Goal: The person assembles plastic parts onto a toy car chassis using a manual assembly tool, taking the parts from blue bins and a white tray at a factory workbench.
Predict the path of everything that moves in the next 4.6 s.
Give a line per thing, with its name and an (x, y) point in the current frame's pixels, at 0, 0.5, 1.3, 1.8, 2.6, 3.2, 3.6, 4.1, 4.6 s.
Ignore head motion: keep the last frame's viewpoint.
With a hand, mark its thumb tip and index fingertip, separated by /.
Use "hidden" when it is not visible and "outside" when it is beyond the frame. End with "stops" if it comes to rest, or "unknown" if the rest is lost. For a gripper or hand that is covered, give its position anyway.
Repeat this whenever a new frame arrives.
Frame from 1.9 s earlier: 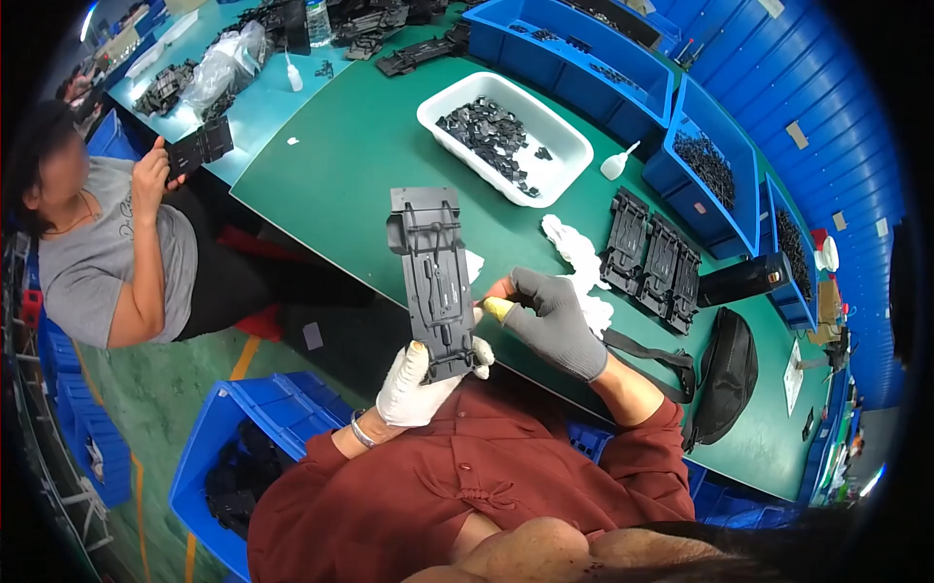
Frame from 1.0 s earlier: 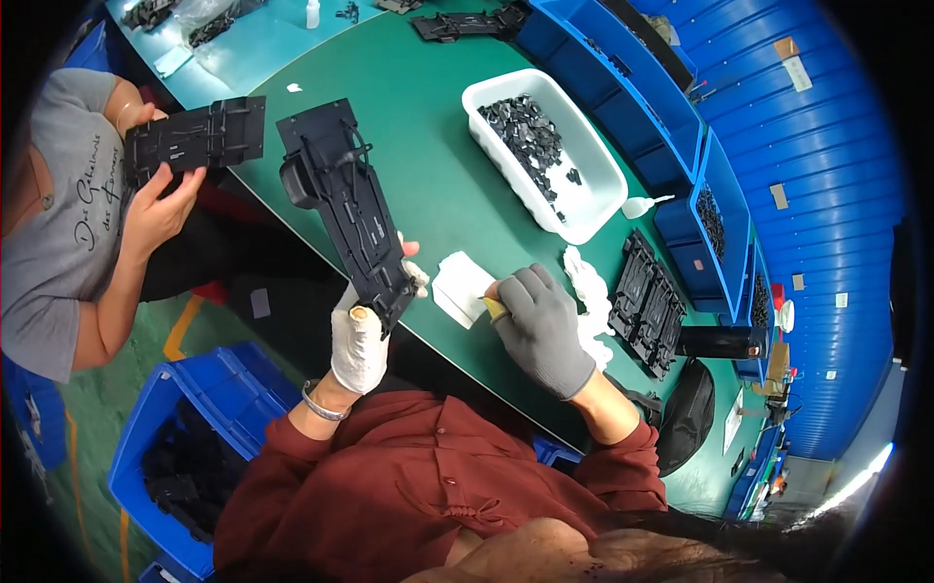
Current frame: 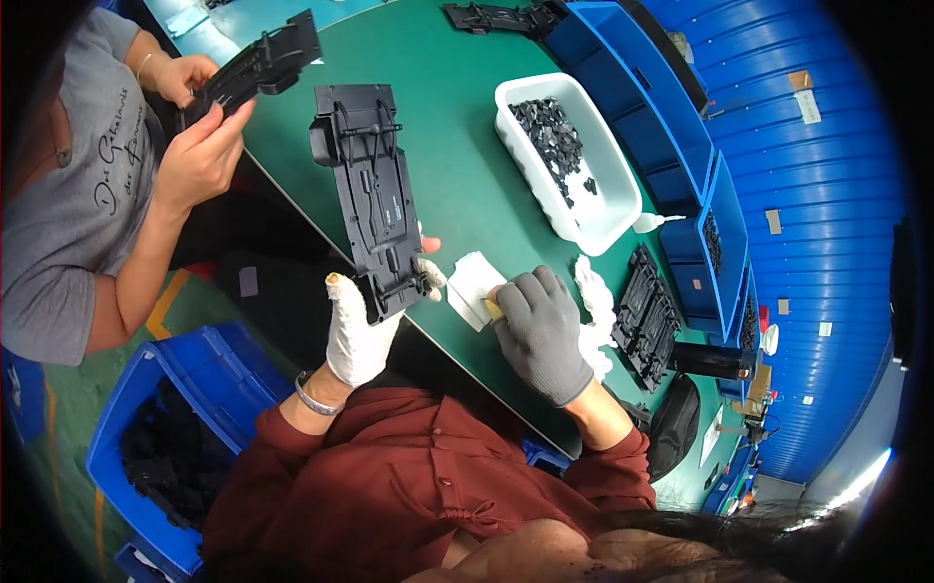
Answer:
black toy car chassis: (371, 201) (385, 195) (396, 191) (394, 189) (395, 187) (393, 196) (381, 202) (383, 203) (374, 202)
left hand: (324, 280)/(414, 225) (337, 270)/(426, 221) (342, 263)/(437, 223) (341, 262)/(431, 220) (342, 258)/(429, 216) (346, 266)/(432, 232) (340, 271)/(424, 237) (341, 269)/(424, 238) (337, 271)/(421, 227)
right hand: (504, 320)/(501, 302) (505, 311)/(503, 297) (507, 296)/(507, 288) (518, 294)/(523, 291) (516, 303)/(519, 300) (520, 281)/(520, 272) (501, 293)/(498, 278) (502, 295)/(495, 279) (514, 294)/(515, 281)

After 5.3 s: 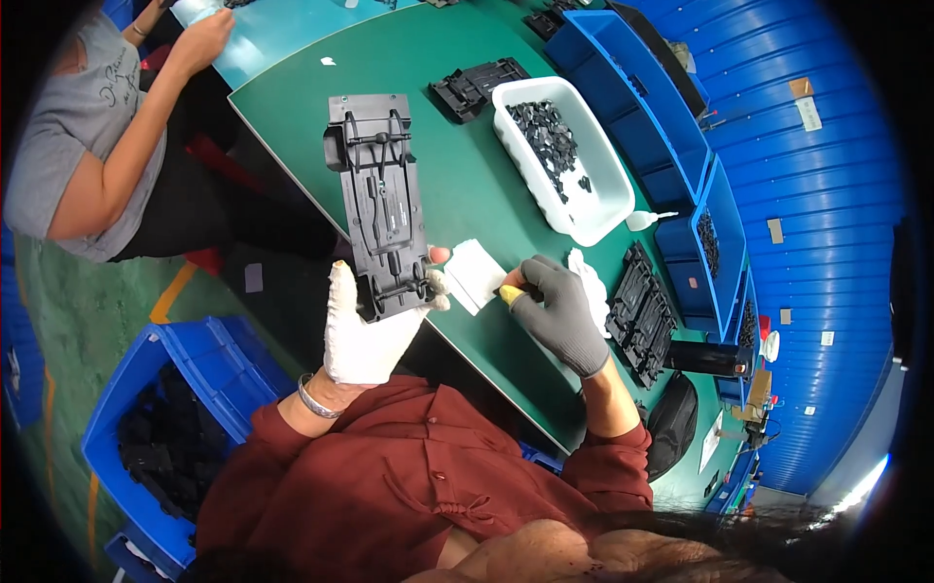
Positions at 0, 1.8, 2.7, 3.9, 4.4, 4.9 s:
black toy car chassis: (381, 204) (480, 264) (491, 280) stops
left hand: (327, 259)/(415, 232) (418, 293)/(508, 296) (419, 329)/(514, 318) (425, 342)/(514, 322) (422, 338)/(510, 321) (423, 337)/(507, 318)
right hand: (516, 297)/(516, 291) (543, 326)/(551, 316) (535, 359)/(539, 343) (533, 364)/(538, 347) (531, 356)/(537, 342) (529, 355)/(535, 341)

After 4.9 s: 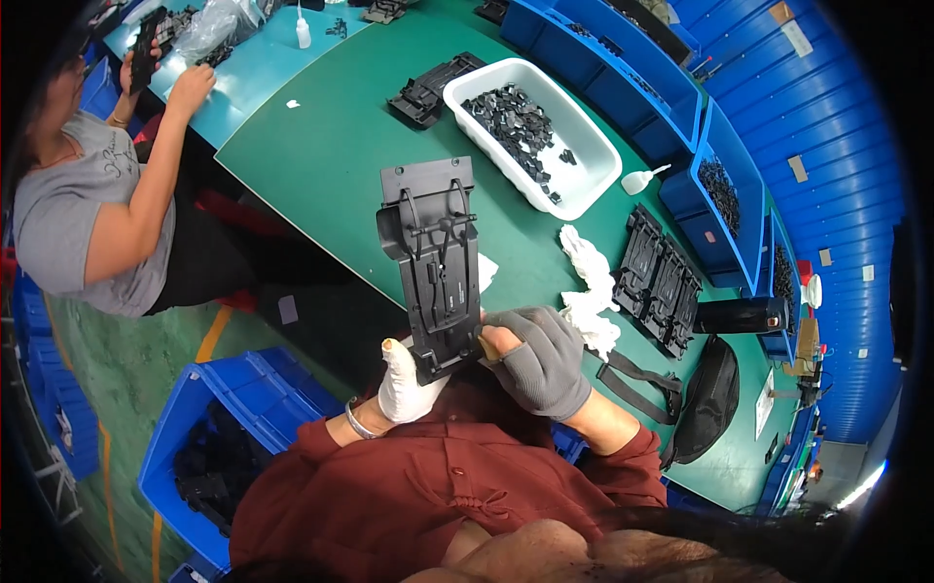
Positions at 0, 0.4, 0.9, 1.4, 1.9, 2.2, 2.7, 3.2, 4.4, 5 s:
black toy car chassis: (438, 271) (441, 273) (443, 275) (447, 273) (453, 273) (454, 274) (460, 273) (464, 272) (446, 268) (450, 270)
left hand: (375, 342)/(468, 303) (379, 345)/(472, 305) (382, 344)/(473, 309) (383, 335)/(477, 310) (389, 335)/(476, 307) (391, 335)/(479, 306) (398, 331)/(480, 314) (398, 319)/(480, 306) (388, 295)/(472, 285) (393, 299)/(474, 282)
right hand: (492, 342)/(494, 327) (493, 343)/(495, 329) (494, 341)/(494, 329) (495, 349)/(494, 328) (498, 357)/(495, 327) (501, 357)/(497, 322) (502, 360)/(496, 324) (504, 363)/(499, 327) (507, 327)/(502, 299) (508, 323)/(507, 310)

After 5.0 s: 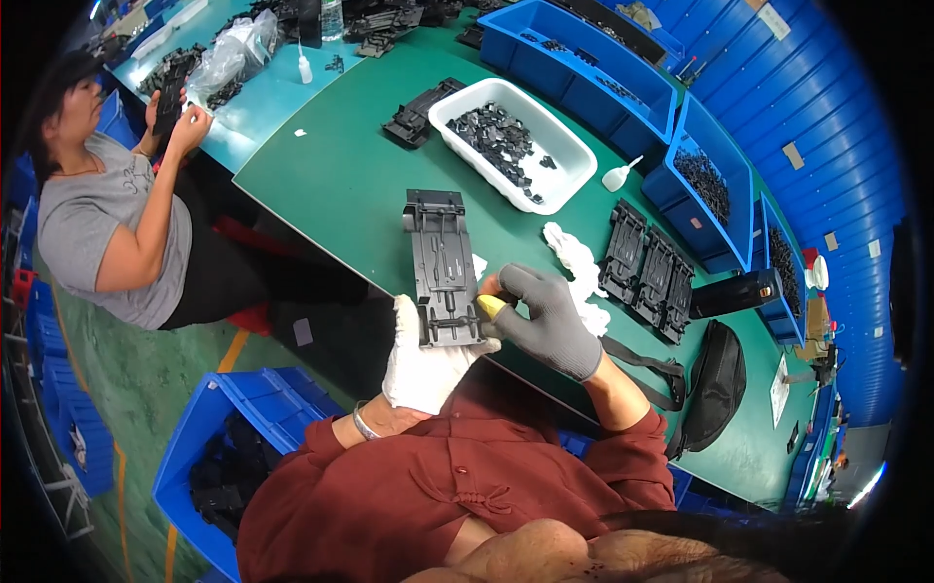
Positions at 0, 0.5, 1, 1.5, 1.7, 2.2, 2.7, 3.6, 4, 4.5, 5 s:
black toy car chassis: (442, 267) (443, 265) (445, 263) (437, 264) (436, 266) (444, 271) (453, 272) (449, 263) (439, 261) (432, 262) (419, 269)
left hand: (393, 295)/(464, 277) (399, 298)/(462, 278) (402, 300)/(468, 285) (389, 321)/(471, 302) (386, 327)/(470, 307) (390, 338)/(467, 314) (405, 337)/(473, 316) (400, 319)/(475, 301) (393, 300)/(470, 288) (377, 283)/(464, 279) (362, 277)/(447, 273)
right hand: (496, 309)/(495, 298) (498, 327)/(488, 302) (498, 328)/(486, 305) (486, 336)/(479, 304) (481, 330)/(482, 306) (484, 327)/(486, 313) (492, 326)/(489, 313) (490, 324)/(489, 304) (486, 310)/(488, 298) (484, 287)/(473, 287) (474, 282)/(458, 283)

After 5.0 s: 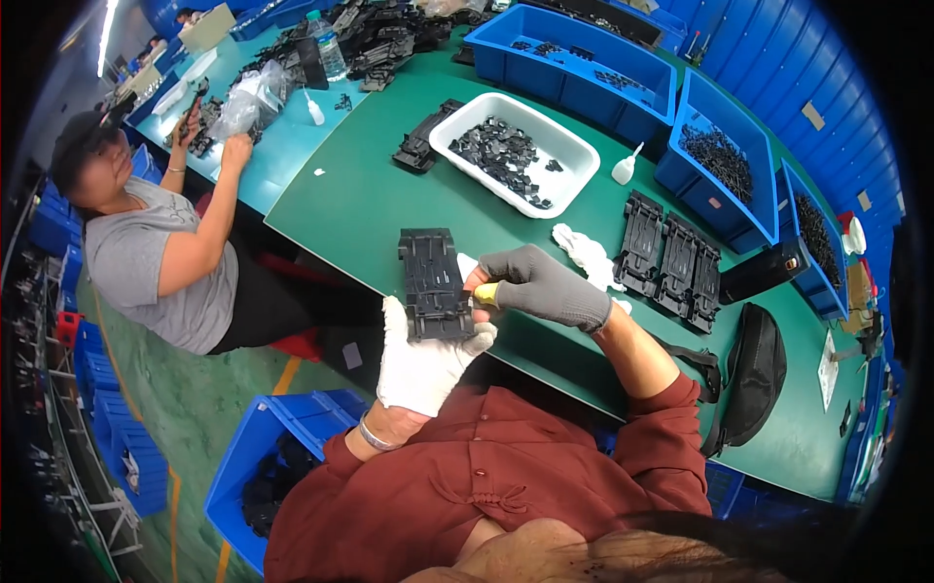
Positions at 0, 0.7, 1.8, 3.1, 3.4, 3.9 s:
black toy car chassis: (433, 284) (422, 280) (420, 276) (419, 271) (422, 266) (435, 255)
left hand: (384, 296)/(459, 286) (375, 302)/(453, 288) (376, 315)/(437, 282) (372, 298)/(447, 274) (372, 286)/(450, 264) (378, 270)/(459, 251)
right hand: (482, 291)/(470, 294) (470, 295)/(470, 301) (481, 313)/(469, 296) (478, 289)/(459, 271) (481, 275)/(464, 266) (489, 261)/(475, 252)

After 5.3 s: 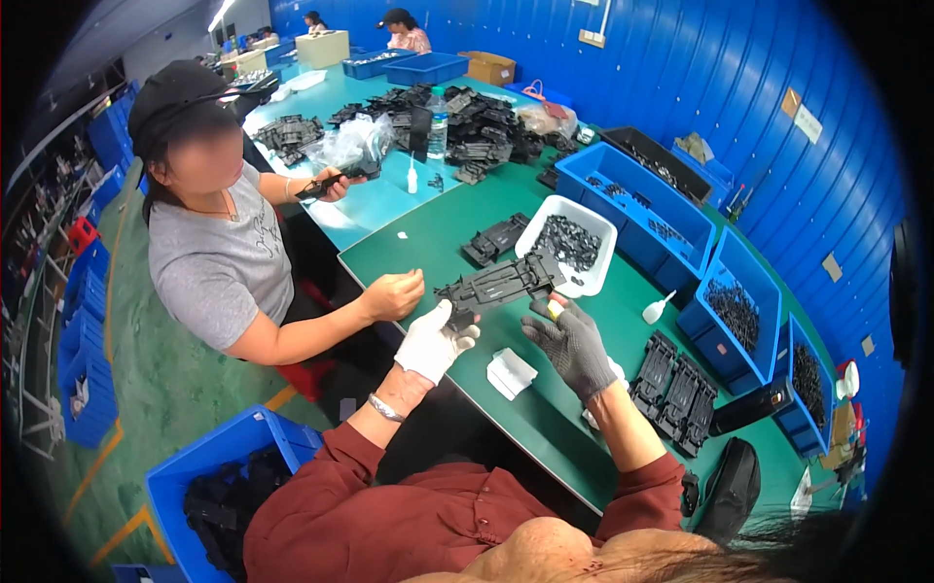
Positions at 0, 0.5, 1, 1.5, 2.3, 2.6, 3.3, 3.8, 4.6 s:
black toy car chassis: (499, 284) (416, 260) (379, 256) (368, 239) (373, 240) (372, 241) (383, 243) (386, 219) (386, 219)
left hand: (443, 301)/(463, 303) (411, 281)/(434, 283) (416, 283)/(435, 282) (425, 285)/(441, 282) (428, 297)/(436, 288) (429, 295)/(437, 289) (420, 290)/(432, 281) (375, 266)/(403, 265) (399, 290)/(410, 282)
right hand: (557, 306)/(546, 295) (524, 319)/(514, 316) (455, 287)/(456, 284) (458, 290)/(459, 290) (453, 298)/(456, 293) (453, 300)/(457, 293) (450, 295)/(454, 290) (462, 288)/(456, 286) (489, 352)/(477, 352)

